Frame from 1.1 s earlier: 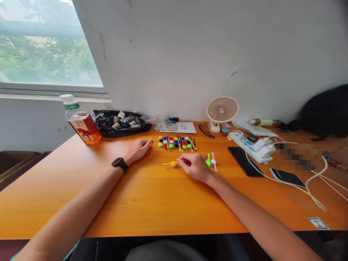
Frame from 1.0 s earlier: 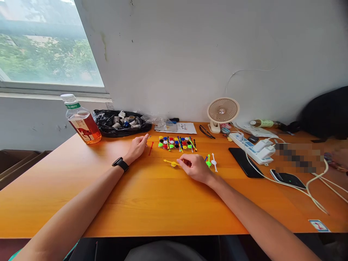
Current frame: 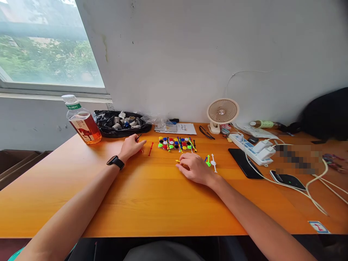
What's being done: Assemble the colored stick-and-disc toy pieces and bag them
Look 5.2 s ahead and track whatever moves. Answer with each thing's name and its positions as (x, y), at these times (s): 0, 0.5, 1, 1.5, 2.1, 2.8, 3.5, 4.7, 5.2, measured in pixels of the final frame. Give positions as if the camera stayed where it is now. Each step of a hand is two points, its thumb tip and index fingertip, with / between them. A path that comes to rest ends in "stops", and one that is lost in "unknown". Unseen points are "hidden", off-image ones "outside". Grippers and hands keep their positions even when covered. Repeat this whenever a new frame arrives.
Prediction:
black disc: hidden hidden hidden (169, 162) (167, 166) (172, 168) stops
black stick: (138, 139) (142, 141) (144, 138) (173, 158) (175, 160) (172, 166) (172, 168) stops
left hand: (146, 141)/(138, 143) (149, 141)/(141, 146) (151, 138)/(143, 143) (178, 165)/(178, 163) (177, 176)/(173, 167) (177, 176)/(173, 169) (176, 176)/(174, 169) (175, 163)/(174, 161) (168, 148)/(168, 150)
right hand: (178, 165)/(181, 170) (184, 158)/(190, 163) (179, 166)/(184, 170) (178, 159)/(177, 157) (181, 155)/(180, 155) (175, 164)/(173, 164) (176, 170)/(172, 173) (177, 161)/(175, 158) (179, 154)/(178, 158)

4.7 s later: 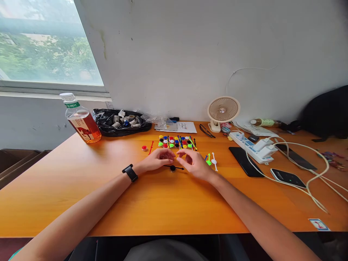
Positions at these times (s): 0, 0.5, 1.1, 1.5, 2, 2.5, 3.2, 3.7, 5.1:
black stick: (177, 168) (177, 168) (177, 168) (177, 168) (177, 168) (177, 168) (172, 174) hidden hidden
red stick: (151, 147) (151, 147) (151, 147) (151, 147) (151, 147) (151, 147) (151, 147) (151, 147) (149, 156)
left hand: (176, 162)/(175, 159) (169, 146)/(169, 148) (153, 143)/(148, 145) (154, 144)/(150, 147) (156, 145)/(148, 150) stops
right hand: (178, 159)/(176, 157) (180, 152)/(179, 157) (180, 154)/(180, 159) (178, 160)/(178, 165) (173, 172)/(171, 152) (171, 191)/(164, 156) (170, 197)/(160, 165) (170, 197)/(160, 165) (196, 162)/(195, 167)

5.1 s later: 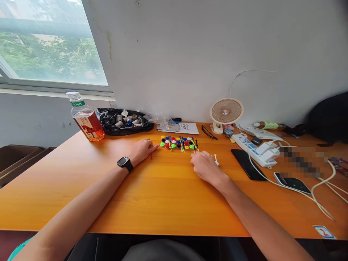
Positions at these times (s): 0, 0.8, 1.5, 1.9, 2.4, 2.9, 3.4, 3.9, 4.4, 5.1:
red stick: (151, 156) (178, 157) (175, 158) (175, 162) (175, 164) (175, 165) (171, 166) (177, 162) (173, 163) (173, 163)
green stick-and-disc toy: (214, 163) (214, 163) (214, 163) (214, 163) (214, 163) (214, 163) (214, 163) (214, 163) (214, 163) (198, 162)
white stick-and-disc toy: (216, 161) (216, 161) (216, 161) (216, 161) (216, 161) (216, 161) (216, 161) (216, 161) (216, 161) (198, 160)
left hand: (159, 145)/(150, 151) (180, 156)/(168, 163) (168, 142)/(173, 160) (175, 163)/(174, 164) (175, 164)/(175, 164) (175, 158)/(174, 157) (168, 151)/(170, 150) (176, 163)/(176, 162) (171, 150)/(173, 148) (170, 149)/(173, 154)
right hand: (198, 163)/(196, 168) (174, 166)/(174, 160) (178, 160)/(180, 160) (176, 164)/(177, 164) (177, 165)/(177, 167) (176, 160)/(177, 162) (179, 156)/(182, 165) (179, 157)/(179, 157) (185, 148)/(188, 162) (195, 160)/(198, 153)

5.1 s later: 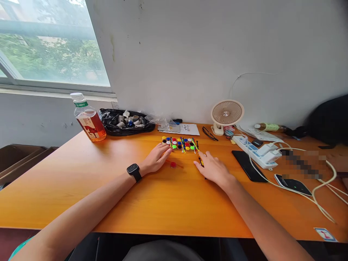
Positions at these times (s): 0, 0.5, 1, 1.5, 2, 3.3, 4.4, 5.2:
yellow stick-and-disc toy: (201, 162) (185, 160) (172, 164) (175, 163) (179, 164) (176, 167) (174, 164) (172, 164)
black disc: hidden (189, 171) (180, 170) (183, 168) (182, 170) (184, 170) (185, 169) (185, 167)
red disc: (173, 165) (172, 164) (167, 165) (167, 164) (167, 165) (165, 166) stops
red stick: (175, 165) (174, 166) (172, 165) (170, 165) (168, 164) (168, 164) stops
green stick-and-disc toy: (200, 163) (191, 163) (178, 165) stops
white stick-and-disc toy: (201, 161) (190, 160) hidden hidden hidden hidden (176, 163) (176, 163)
left hand: (171, 150)/(174, 154) (175, 155)/(174, 158) (179, 175)/(181, 156) (179, 169)/(180, 160) (179, 171)/(179, 163) (174, 170)/(179, 165) (176, 169)/(172, 165) (175, 168)/(169, 165)
right hand: (196, 161)/(199, 154) (184, 161)/(182, 154) (176, 180)/(172, 159) (177, 172)/(174, 162) (185, 176)/(180, 161) (183, 173)/(180, 166) (187, 172)/(186, 163) (183, 170)/(181, 165)

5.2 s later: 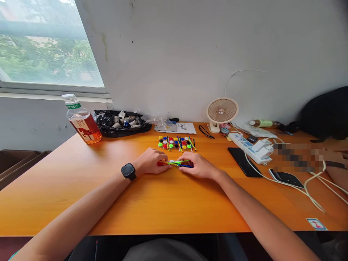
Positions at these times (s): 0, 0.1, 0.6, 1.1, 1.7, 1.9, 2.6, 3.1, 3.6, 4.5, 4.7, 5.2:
clear plastic bag: (157, 120) (157, 120) (157, 120) (163, 120) (165, 120) (164, 118) (167, 128) (177, 124) (173, 114) (164, 122) (162, 120) (163, 120)
left hand: (172, 166)/(165, 164) (172, 167)/(166, 162) (156, 137)/(154, 130) (169, 123)/(166, 118) (171, 122)/(167, 118) (169, 116)/(167, 110) (174, 116)/(174, 106) (171, 139)/(162, 139) (168, 121)/(158, 126) (159, 122)/(149, 131) (155, 107)/(149, 123) (162, 117)/(155, 121)
right hand: (180, 169)/(177, 164) (180, 169)/(178, 163) (183, 157)/(181, 155) (184, 155)/(182, 154) (184, 154)/(183, 154) (184, 155)/(182, 153) (178, 126)/(174, 111) (188, 117)/(190, 114) (183, 111)/(183, 101) (171, 122)/(169, 124) (175, 114)/(175, 116) (168, 126)/(170, 114)

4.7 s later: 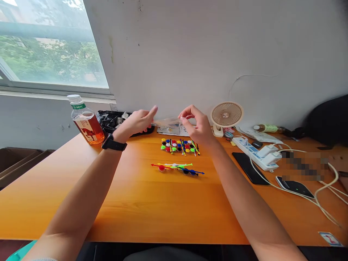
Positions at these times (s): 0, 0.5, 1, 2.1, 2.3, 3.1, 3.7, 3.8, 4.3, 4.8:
clear plastic bag: (169, 124) (170, 123) (171, 141) (175, 135) (174, 131) (174, 124) (170, 118) (169, 115) (153, 132) (158, 127)
left hand: (161, 110)/(155, 125) (168, 121)/(161, 124) (163, 134)/(158, 136) (167, 134)/(169, 124) (163, 136)/(164, 133) (167, 132)/(162, 138) (163, 128)/(160, 133) (162, 126)/(159, 131) (140, 112)/(157, 125) (149, 120)/(152, 127)
right hand: (182, 118)/(182, 120) (174, 129)/(176, 118) (176, 143)/(175, 140) (183, 138)/(185, 139) (185, 134)/(187, 134) (185, 126)/(185, 120) (182, 124)/(183, 113) (180, 127)/(179, 117) (173, 140)/(173, 136) (177, 132)/(176, 135)

